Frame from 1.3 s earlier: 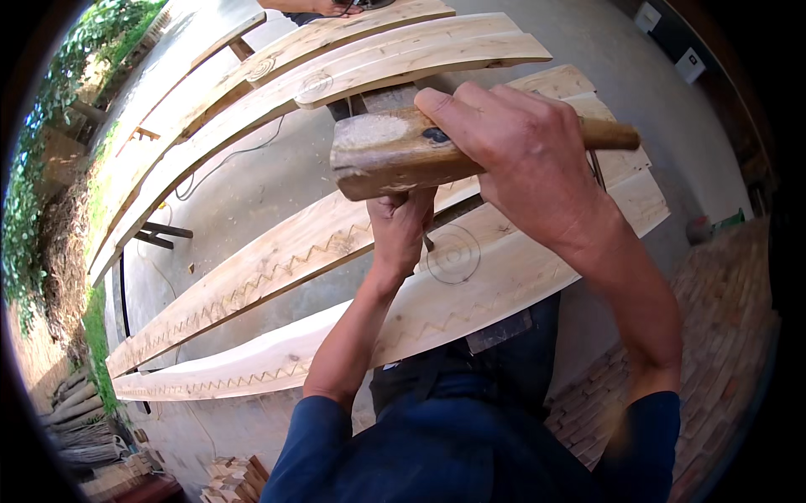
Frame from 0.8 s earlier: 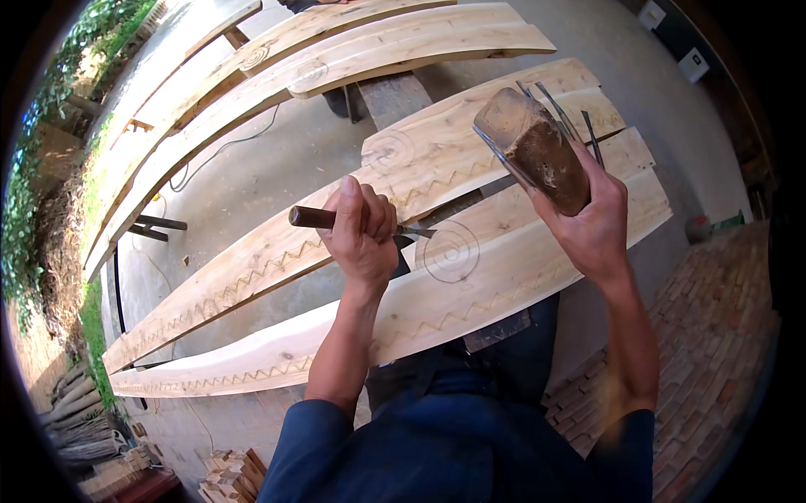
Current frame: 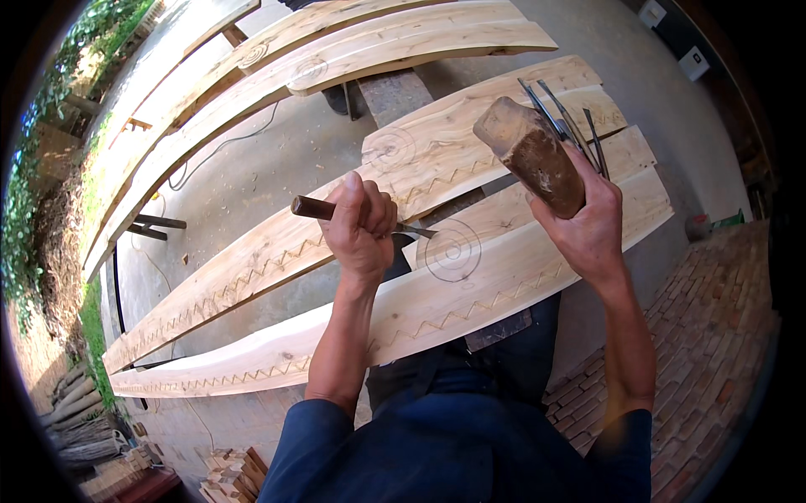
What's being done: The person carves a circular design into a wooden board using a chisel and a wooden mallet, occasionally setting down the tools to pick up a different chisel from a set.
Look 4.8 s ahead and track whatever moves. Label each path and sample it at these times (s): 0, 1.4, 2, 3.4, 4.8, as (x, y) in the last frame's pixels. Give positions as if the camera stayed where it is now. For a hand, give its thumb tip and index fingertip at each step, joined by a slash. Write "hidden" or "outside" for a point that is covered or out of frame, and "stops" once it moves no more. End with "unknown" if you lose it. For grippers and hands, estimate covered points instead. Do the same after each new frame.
wooden mallet: (544, 170) (505, 58) (507, 121) (569, 181) (524, 78)
wooden-handled chisel with flared blade: (359, 218) (413, 176) (427, 178) (373, 197) (447, 165)
left hand: (347, 172)/(355, 218) (448, 142)/(436, 182) (462, 143)/(456, 183) (374, 156)/(370, 206) (493, 151)/(461, 186)
right hand: (536, 195)/(550, 139) (529, 56)/outside (531, 123)/(508, 71) (550, 202)/(562, 173) (546, 78)/(516, 29)

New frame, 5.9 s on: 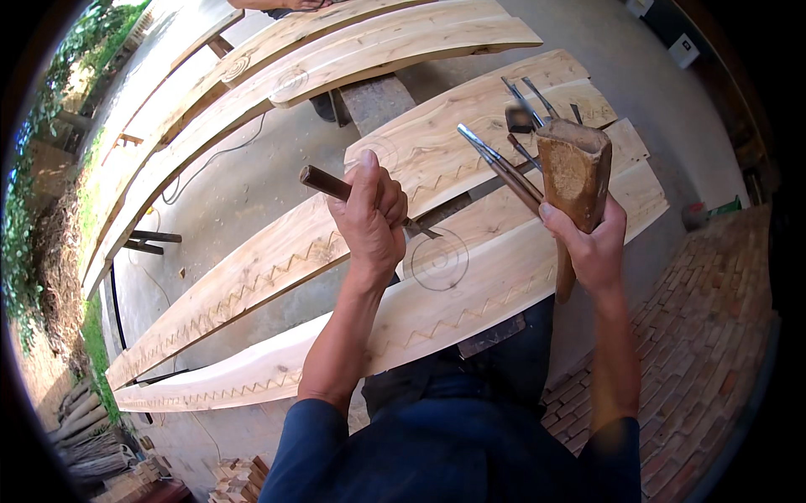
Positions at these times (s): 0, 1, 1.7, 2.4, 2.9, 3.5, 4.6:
wooden mallet: (573, 195) (573, 205) (569, 200) (567, 143) (576, 59) (523, 132) (539, 233)
wooden-handled chisel with flared blade: (365, 202) (370, 198) (440, 167) (435, 164) (442, 164) (435, 174) (433, 179)
left hand: (363, 151)/(371, 195) (375, 153)/(376, 196) (482, 147)/(459, 188) (476, 143)/(454, 185) (482, 149)/(460, 187) (464, 143)/(446, 186) (474, 153)/(445, 192)
right hand: (546, 212)/(555, 181) (549, 222)/(559, 195) (548, 216)/(555, 191) (543, 167)/(555, 131) (574, 76)/(575, 38) (542, 141)/(536, 89) (521, 240)/(527, 238)

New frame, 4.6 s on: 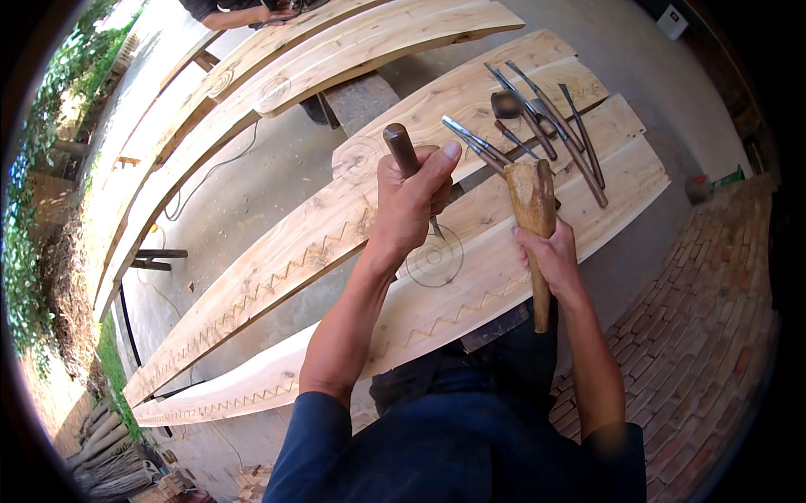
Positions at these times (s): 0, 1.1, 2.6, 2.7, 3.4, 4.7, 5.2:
wooden mallet: (535, 220) (664, 59) (482, 254) (481, 253) (468, 264) (562, 220) (563, 251)
wooden-handled chisel with flared blade: (413, 176) (457, 175) (473, 48) (475, 48) (486, 59) (530, 245) (518, 200)
left hand: (453, 145)/(426, 188) (500, 165)/(473, 201) (491, 17)/(487, 54) (497, 20)/(491, 55) (519, 43)/(500, 70) (563, 255)/(563, 217) (549, 200)/(534, 167)
right hand: (516, 229)/(523, 226) (614, 80)/(620, 20) (470, 275)/(481, 252) (469, 276)/(481, 255) (463, 290)/(476, 269) (546, 254)/(552, 237) (541, 257)/(542, 254)

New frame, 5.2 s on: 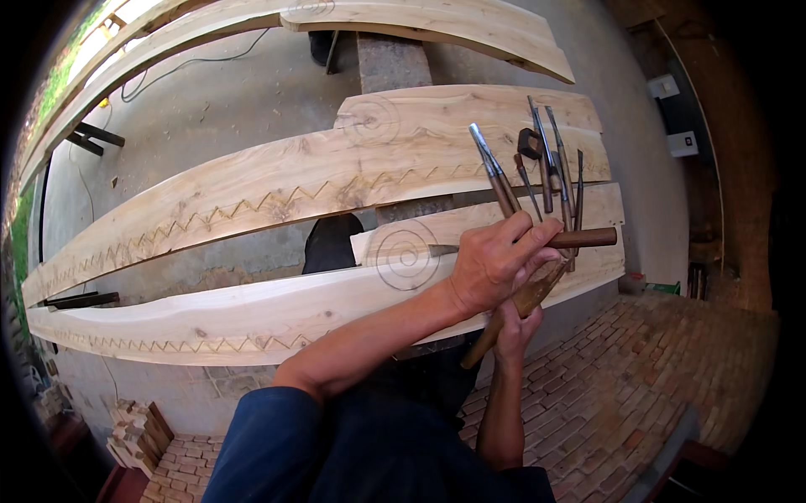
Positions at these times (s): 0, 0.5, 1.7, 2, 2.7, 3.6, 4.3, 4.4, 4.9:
wooden mallet: (526, 298) (526, 294) (635, 217) (705, 289) (723, 302) (618, 315) (612, 310) (612, 311) (636, 271)
wooden-handled chisel with flared blade: (526, 243) (522, 228) (514, 231) (518, 232) (520, 241) (516, 289) (520, 248) (519, 253) (515, 259)
left hand: (553, 257)/(558, 224) (549, 238)/(548, 207) (542, 236)/(519, 222) (548, 244)/(517, 236) (540, 251)/(510, 239) (545, 312)/(516, 289) (546, 257)/(515, 251) (546, 261)/(516, 254) (541, 269)/(513, 260)
right hand: (504, 295)/(505, 292) (504, 292)/(503, 290) (624, 234)/(653, 183) (686, 260)/(710, 240) (686, 254)/(707, 238) (608, 307)/(628, 279) (593, 304)/(608, 283) (594, 304)/(611, 284) (651, 292)/(674, 271)

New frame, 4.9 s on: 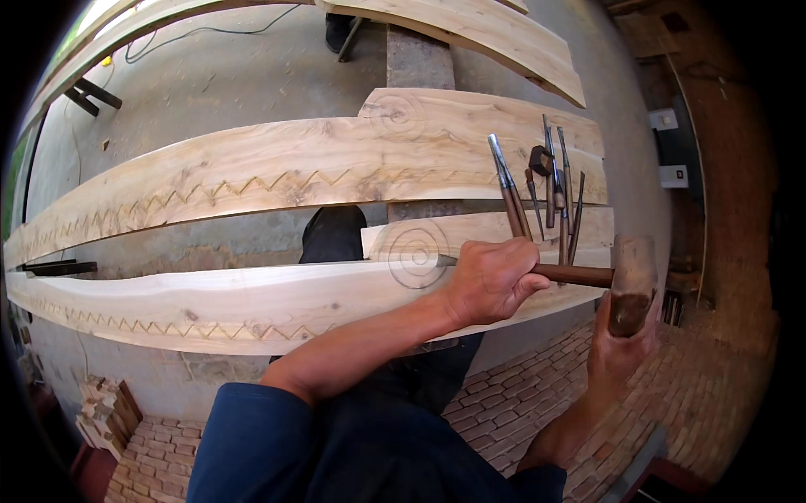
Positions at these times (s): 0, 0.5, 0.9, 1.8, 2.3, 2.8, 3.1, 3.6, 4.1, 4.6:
wooden mallet: (631, 292) (693, 328) (645, 362) (603, 348) (602, 338) (591, 288) (588, 307) (599, 317) (641, 298) (639, 301)
wooden-handled chisel with flared blade: (529, 269) (534, 276) (521, 330) (514, 321) (522, 288) (456, 271) (463, 258) (476, 233) (479, 249) (483, 259)
left hand: (553, 282)/(525, 270) (548, 283)/(522, 275) (539, 361)/(516, 323) (535, 356)/(511, 320) (551, 317)/(510, 289) (491, 268)/(476, 261) (445, 231)/(444, 199) (516, 207)/(478, 244) (513, 234)/(484, 262) (519, 253)/(478, 271)
right hand: (643, 312)/(666, 296) (667, 322)/(701, 306) (622, 338)/(651, 330) (587, 340)/(604, 325) (583, 335)/(600, 323) (588, 295)/(637, 252) (578, 311)/(628, 269) (590, 323)/(642, 290) (617, 305)/(683, 278) (640, 291)/(687, 265)

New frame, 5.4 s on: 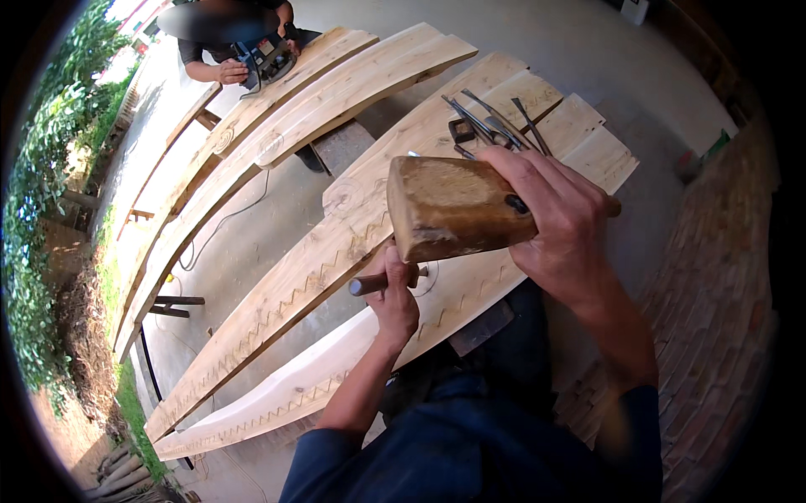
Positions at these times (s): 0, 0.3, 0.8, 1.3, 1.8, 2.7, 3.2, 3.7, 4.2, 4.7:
wooden mallet: (485, 207) (526, 231) (531, 236) (511, 229) (637, 131) (500, 236) (485, 251) (484, 251) (478, 246) (422, 100)
wooden-handled chisel with flared blade: (387, 279) (357, 265) (368, 260) (392, 243) (405, 245) (423, 212) (371, 248) (387, 242) (394, 239) (376, 261)
left hand: (382, 247)/(400, 266) (357, 226)/(369, 269) (376, 222)/(379, 263) (414, 209)/(412, 250) (437, 224)/(419, 262) (441, 198)/(435, 235) (394, 217)/(390, 253) (417, 222)/(404, 255) (427, 217)/(416, 254) (405, 234)/(399, 265)
right hand: (507, 202)/(491, 150) (522, 254)/(529, 209) (528, 261)/(535, 217) (506, 254)/(514, 204) (544, 151)/(554, 88) (490, 265)/(497, 237) (477, 276)/(486, 257) (477, 275)/(486, 257) (470, 267)/(481, 247) (423, 170)/(414, 136)

